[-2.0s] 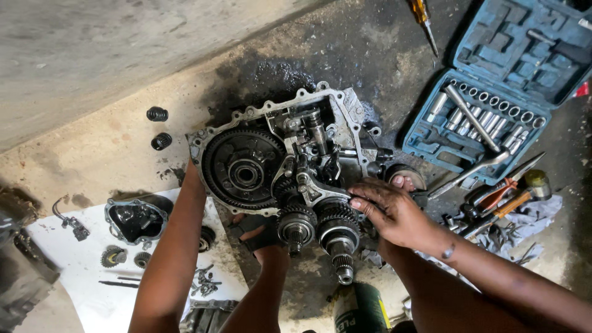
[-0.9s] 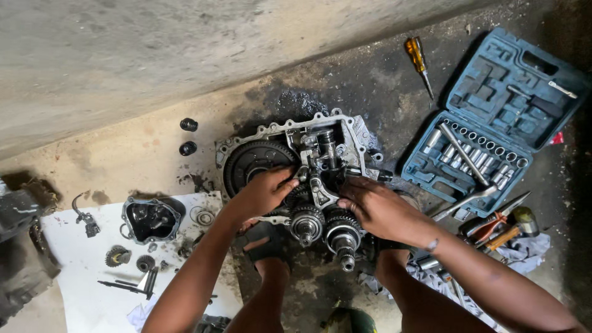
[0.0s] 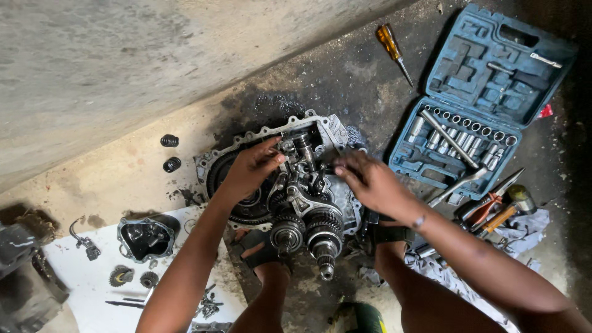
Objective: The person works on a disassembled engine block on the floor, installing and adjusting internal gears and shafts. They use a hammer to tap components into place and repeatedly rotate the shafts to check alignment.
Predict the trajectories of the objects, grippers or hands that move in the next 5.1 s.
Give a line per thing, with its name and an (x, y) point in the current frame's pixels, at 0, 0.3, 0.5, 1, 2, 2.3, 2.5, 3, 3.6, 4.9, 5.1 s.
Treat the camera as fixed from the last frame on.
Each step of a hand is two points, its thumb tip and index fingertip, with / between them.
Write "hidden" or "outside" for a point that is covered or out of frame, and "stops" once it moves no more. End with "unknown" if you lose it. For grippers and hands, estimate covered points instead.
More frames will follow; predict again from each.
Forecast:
left hand: (281, 159)/(279, 138) (283, 166)/(278, 139) (287, 171)/(279, 139) (291, 168)/(278, 139) (284, 167)/(273, 140) (284, 169)/(273, 139) (285, 169)/(274, 137) (289, 169)/(283, 136) (286, 169)/(279, 134) (291, 170)/(282, 137) (292, 169)/(282, 138)
right hand: (334, 178)/(335, 169) (303, 163)/(312, 155) (298, 162)/(309, 159) (297, 163)/(311, 156) (291, 154)/(305, 153) (291, 156)/(305, 155) (294, 155)/(308, 158) (302, 161)/(314, 166) (299, 160)/(314, 166) (318, 191)/(321, 161) (320, 191)/(319, 161)

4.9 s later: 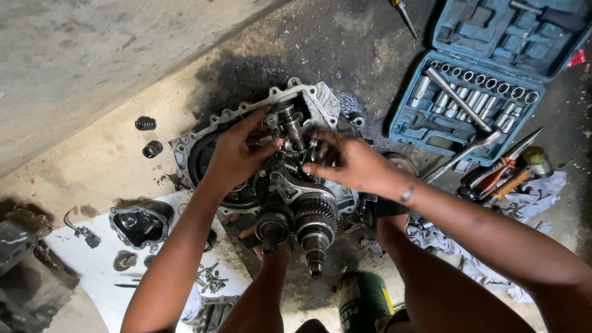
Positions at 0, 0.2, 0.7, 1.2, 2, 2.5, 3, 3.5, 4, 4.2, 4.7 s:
metal gear selector shaft assembly: (290, 128) (291, 127) (292, 127) (291, 126) (291, 124) (292, 124) (292, 124) (299, 114) (314, 103) (285, 107) (167, 164)
left hand: (279, 145)/(267, 109) (280, 145)/(267, 110) (282, 142)/(270, 107) (284, 141)/(270, 106) (285, 140)/(268, 106) (286, 140)/(269, 104) (285, 139)/(268, 104) (283, 124)/(276, 99) (289, 110)/(294, 83) (258, 125)/(265, 80) (154, 182)/(149, 160)
right hand: (310, 168)/(313, 133) (313, 167)/(310, 134) (310, 165)/(309, 136) (310, 162)/(307, 133) (313, 160)/(307, 124) (313, 162)/(309, 126) (314, 158)/(310, 127) (326, 148)/(323, 141) (355, 149)/(350, 136) (344, 164)/(338, 143) (267, 160)/(244, 113)

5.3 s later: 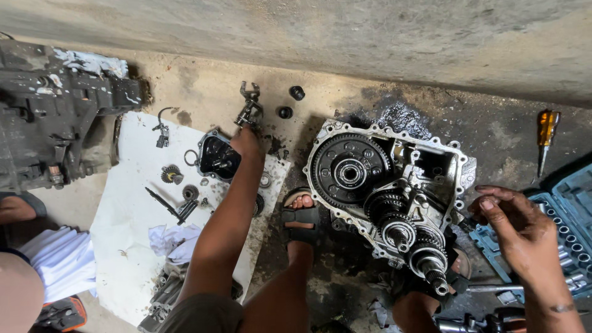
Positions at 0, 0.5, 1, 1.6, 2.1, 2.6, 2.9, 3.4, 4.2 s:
metal gear selector shaft assembly: (249, 108) (264, 131) (265, 132) (263, 125) (262, 124) (263, 137) (267, 139) (271, 141) (285, 141)
left hand: (247, 115)/(250, 114) (263, 139)/(254, 131) (262, 138)/(259, 131) (256, 133)/(249, 109) (251, 129)/(253, 114) (257, 141)/(258, 122) (259, 145)/(260, 125) (263, 149)/(247, 121) (378, 188)/(380, 176)
right hand: (487, 205)/(484, 194) (463, 224)/(461, 214) (460, 230)/(458, 218) (459, 235)/(457, 222) (455, 237)/(457, 226) (448, 235)/(453, 224) (447, 235)/(452, 224) (449, 234)/(452, 223) (415, 206)/(413, 195)

